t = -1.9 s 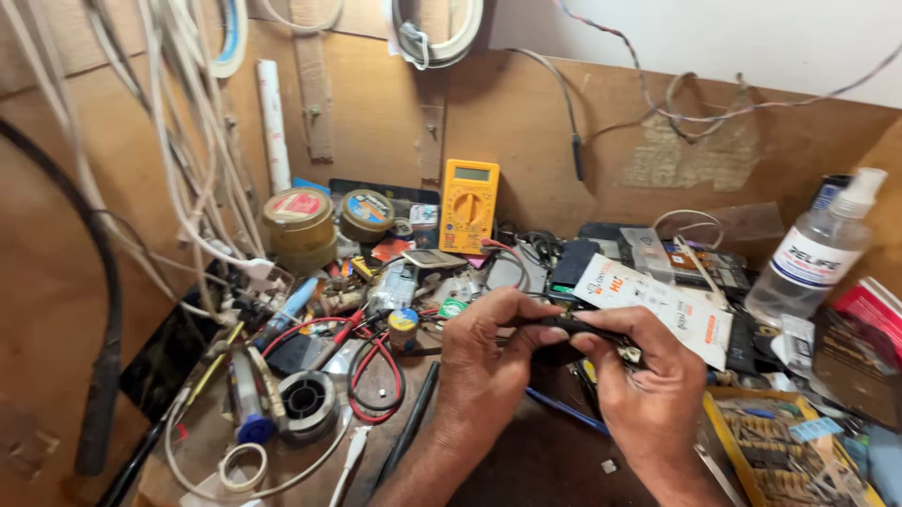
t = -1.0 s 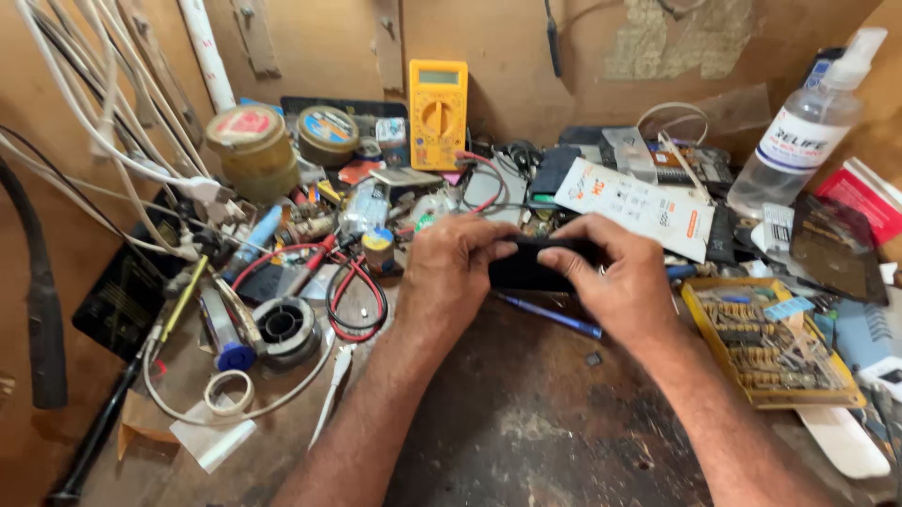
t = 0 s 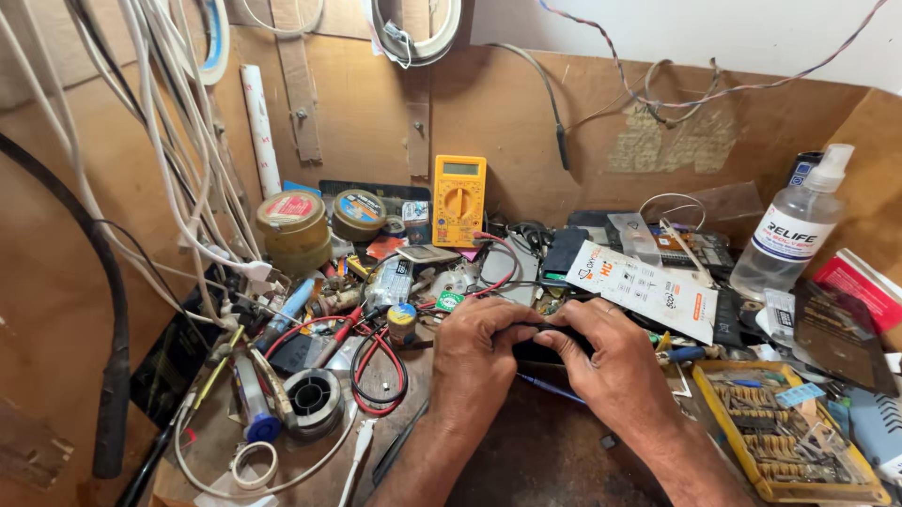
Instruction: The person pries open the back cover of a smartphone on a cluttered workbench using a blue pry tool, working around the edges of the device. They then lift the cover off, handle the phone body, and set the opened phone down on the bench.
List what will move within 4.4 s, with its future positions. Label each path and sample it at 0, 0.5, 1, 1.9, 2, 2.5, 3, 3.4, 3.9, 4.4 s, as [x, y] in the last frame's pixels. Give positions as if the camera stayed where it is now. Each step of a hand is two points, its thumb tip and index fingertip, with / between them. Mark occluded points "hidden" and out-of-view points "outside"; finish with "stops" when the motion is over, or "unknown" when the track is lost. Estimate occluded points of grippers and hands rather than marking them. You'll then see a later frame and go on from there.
black smartphone: [543, 345] [529, 344] [519, 350] [511, 348] [513, 350] [535, 337] [552, 280] [515, 276] [506, 301] [504, 303]
left hand: [523, 329]/[532, 316] [518, 330]/[520, 310] [504, 330]/[516, 315] [504, 333]/[509, 317] [504, 334]/[509, 318] [508, 325]/[515, 306] [519, 312]/[510, 298] [527, 321]/[523, 312] [475, 269]/[500, 277] [484, 276]/[501, 282]
right hand: [541, 340]/[556, 323] [541, 340]/[551, 328] [524, 340]/[535, 327] [531, 341]/[535, 329] [528, 338]/[534, 329] [576, 336]/[577, 320] [567, 317]/[563, 317] [543, 333]/[555, 325] [552, 336]/[570, 316] [546, 340]/[565, 315]

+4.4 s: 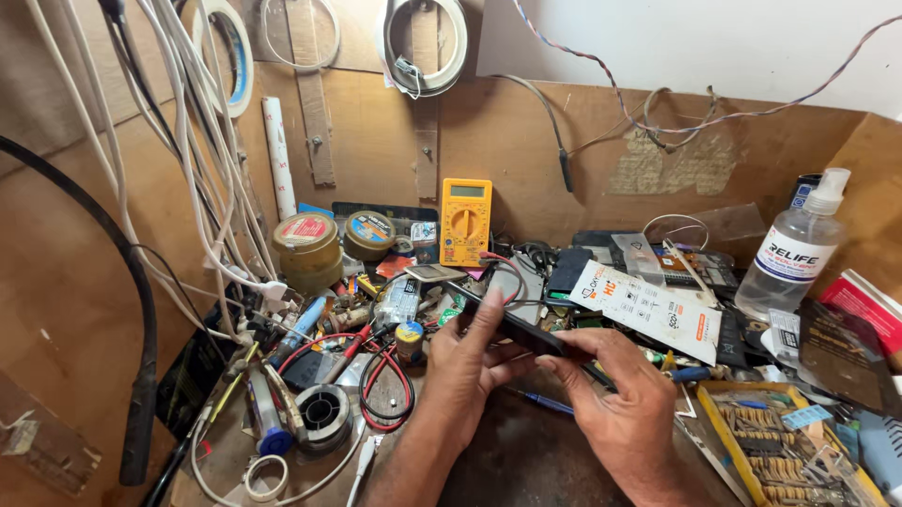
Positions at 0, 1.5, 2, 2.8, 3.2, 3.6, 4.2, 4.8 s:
black smartphone: [510, 323] [540, 329] [527, 315] [515, 307] [496, 303] [488, 307] [492, 309] [494, 311]
small SIM card tray: [615, 462] [615, 462] hidden hidden [553, 332] [539, 343] [532, 351] [535, 355]
left hand: [491, 296]/[508, 302] [511, 329]/[521, 334] [506, 325]/[518, 328] [504, 321]/[516, 319] [495, 314]/[501, 303] [517, 311]/[512, 317] [523, 319]/[513, 319] [528, 324]/[512, 317]
right hand: [550, 359]/[569, 335] [618, 366]/[612, 363] [601, 451]/[617, 447] [639, 370]/[631, 373] [563, 338]/[560, 325] [559, 351]/[551, 343] [547, 363]/[543, 352] [545, 366]/[542, 357]

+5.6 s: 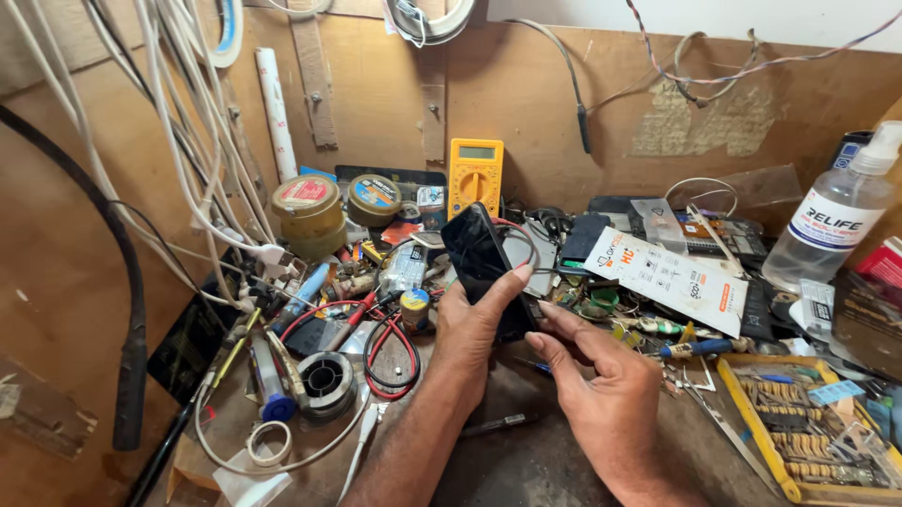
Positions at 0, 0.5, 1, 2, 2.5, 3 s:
black smartphone: [489, 270] [488, 271] [487, 272] [533, 289] [536, 286] [519, 272]
left hand: [519, 272]/[514, 276] [522, 274]/[517, 275] [521, 271]/[514, 273] [534, 303]/[521, 281] [539, 300]/[512, 285] [518, 294]/[515, 263]
right hand: [538, 338]/[548, 305] [539, 341]/[541, 313] [538, 337]/[545, 305] [556, 314]/[568, 308] [578, 304]/[576, 305] [592, 299]/[597, 302]

